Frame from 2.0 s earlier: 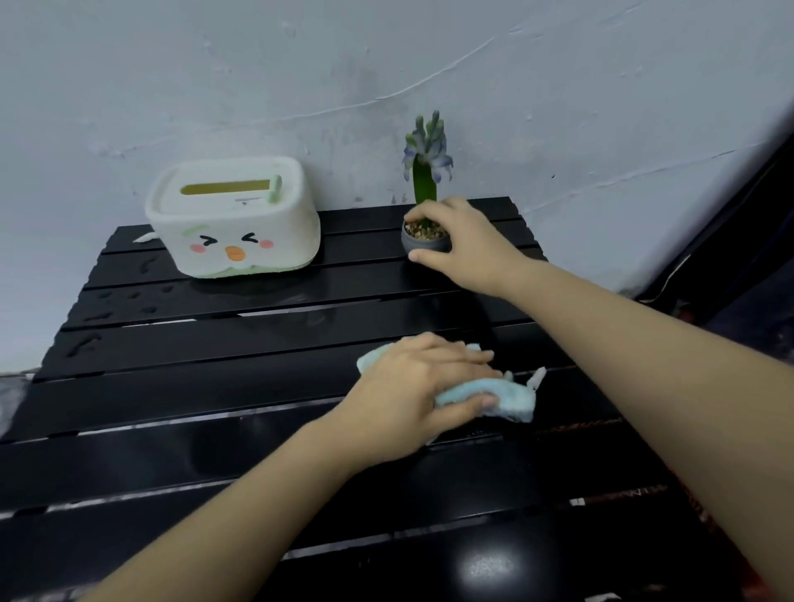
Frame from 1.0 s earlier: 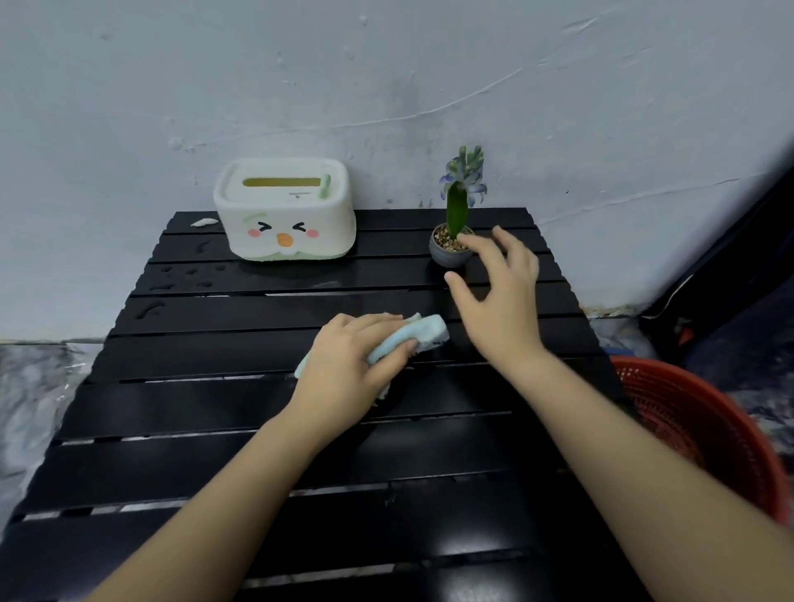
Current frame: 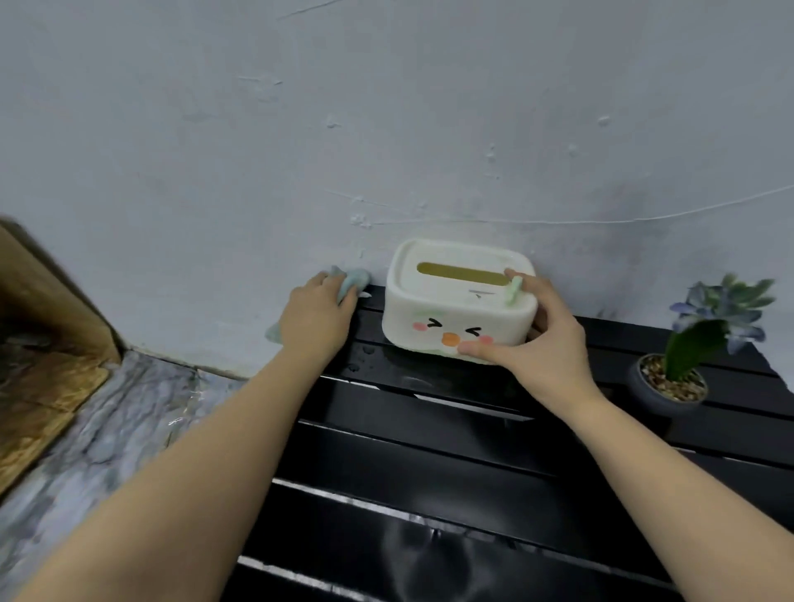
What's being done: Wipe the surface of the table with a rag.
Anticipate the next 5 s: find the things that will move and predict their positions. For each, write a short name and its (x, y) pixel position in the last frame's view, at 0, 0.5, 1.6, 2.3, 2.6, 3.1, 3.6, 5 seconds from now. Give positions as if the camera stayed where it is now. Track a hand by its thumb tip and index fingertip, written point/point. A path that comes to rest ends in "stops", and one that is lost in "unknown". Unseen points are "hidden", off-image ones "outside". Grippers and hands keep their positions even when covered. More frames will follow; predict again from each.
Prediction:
light blue rag: (325, 298) (461, 373) (491, 360) (440, 504) (334, 340) (364, 488) (314, 387) (532, 530)
white tissue box with cartoon face: (459, 302) (502, 247) (529, 234) (465, 271) (482, 269) (437, 312) (431, 309) (431, 309)
white paper scrap: (363, 294) (507, 396) hidden hidden (421, 541) (421, 541) (421, 541) (663, 594)
left hand: (351, 285)/(346, 281) (496, 380)/(494, 374) (495, 350)/(499, 367) (459, 498)/(433, 524) (343, 330)/(355, 343) (371, 482)/(357, 499) (330, 404)/(328, 356) (621, 530)/(575, 458)
right hand: (461, 350)/(501, 275) (506, 302)/(559, 224) (540, 290)/(599, 202) (469, 320)/(519, 240) (487, 319)/(541, 243) (436, 360)/(481, 285) (469, 393)/(532, 317) outside

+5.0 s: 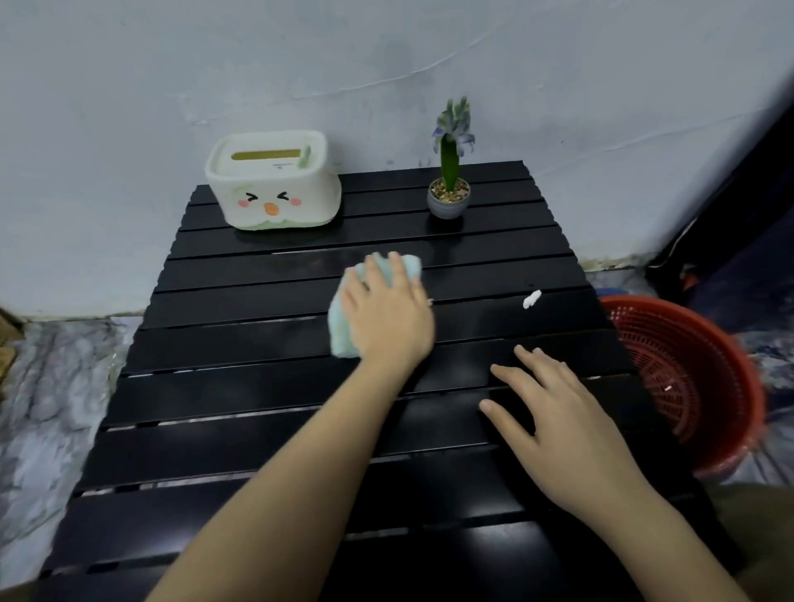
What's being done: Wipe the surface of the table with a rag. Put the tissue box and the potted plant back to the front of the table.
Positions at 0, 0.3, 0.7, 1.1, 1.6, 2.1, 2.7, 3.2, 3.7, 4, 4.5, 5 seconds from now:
light blue rag: (366, 302) (499, 296) (411, 297) (410, 325) (579, 314) (429, 392) (509, 443) (627, 364) (391, 396) (176, 516) (151, 505) (151, 505)
white paper scrap: (532, 299) (532, 299) (532, 299) (532, 299) (623, 334) hidden hidden hidden hidden hidden hidden hidden
white paper scrap: (429, 302) (553, 318) (549, 325) (549, 325) (642, 372) hidden hidden hidden hidden hidden hidden hidden
left hand: (411, 281)/(388, 254) (544, 284)/(540, 271) (427, 271)/(415, 245) (452, 305)/(427, 277) (629, 313)/(624, 283) (464, 373)/(470, 330) (584, 446)/(574, 392) (690, 354)/(674, 332) (383, 356)/(389, 343) (167, 485)/(184, 442) (205, 488)/(202, 422) (250, 250)/(223, 197)
right hand: (485, 402)/(489, 362) (523, 415)/(525, 384) (574, 435)/(588, 387) (610, 444)/(648, 391) (612, 439)/(653, 384) (615, 465)/(662, 405) (627, 485)/(673, 427) (639, 484)/(671, 430) (456, 514)/(472, 443) (304, 540)/(323, 461) (268, 514)/(297, 430) (282, 232)/(305, 174)

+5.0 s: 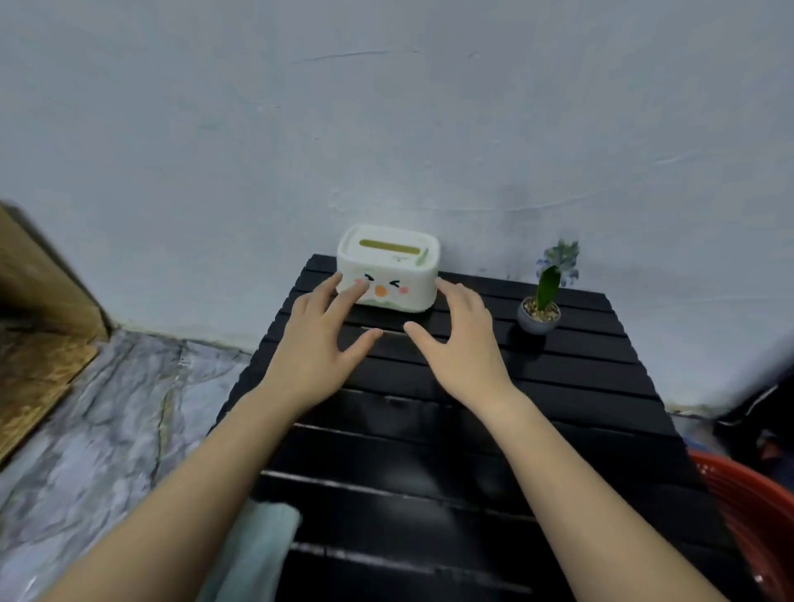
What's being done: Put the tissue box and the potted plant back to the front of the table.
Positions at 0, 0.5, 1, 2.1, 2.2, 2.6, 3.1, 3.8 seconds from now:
white tissue box with cartoon face: (388, 268) (388, 269) (382, 303) (378, 329) stops
small potted plant with blue flowers: (546, 293) (546, 293) (546, 293) (546, 293) (546, 293) (546, 293) (493, 337) (486, 342)
left hand: (377, 331)/(367, 282) (359, 288)/(351, 246) (342, 331)/(335, 286) (472, 369)/(482, 348) (496, 386)/(505, 365) (508, 422)/(502, 397) (444, 442)/(444, 416) (427, 451)/(431, 420)
right hand: (410, 323)/(436, 278) (400, 294)/(427, 253) (405, 333)/(435, 279) (529, 326)/(532, 319) (524, 328)/(528, 313) (517, 320)/(518, 302) (462, 369)/(461, 343) (457, 383)/(460, 347)

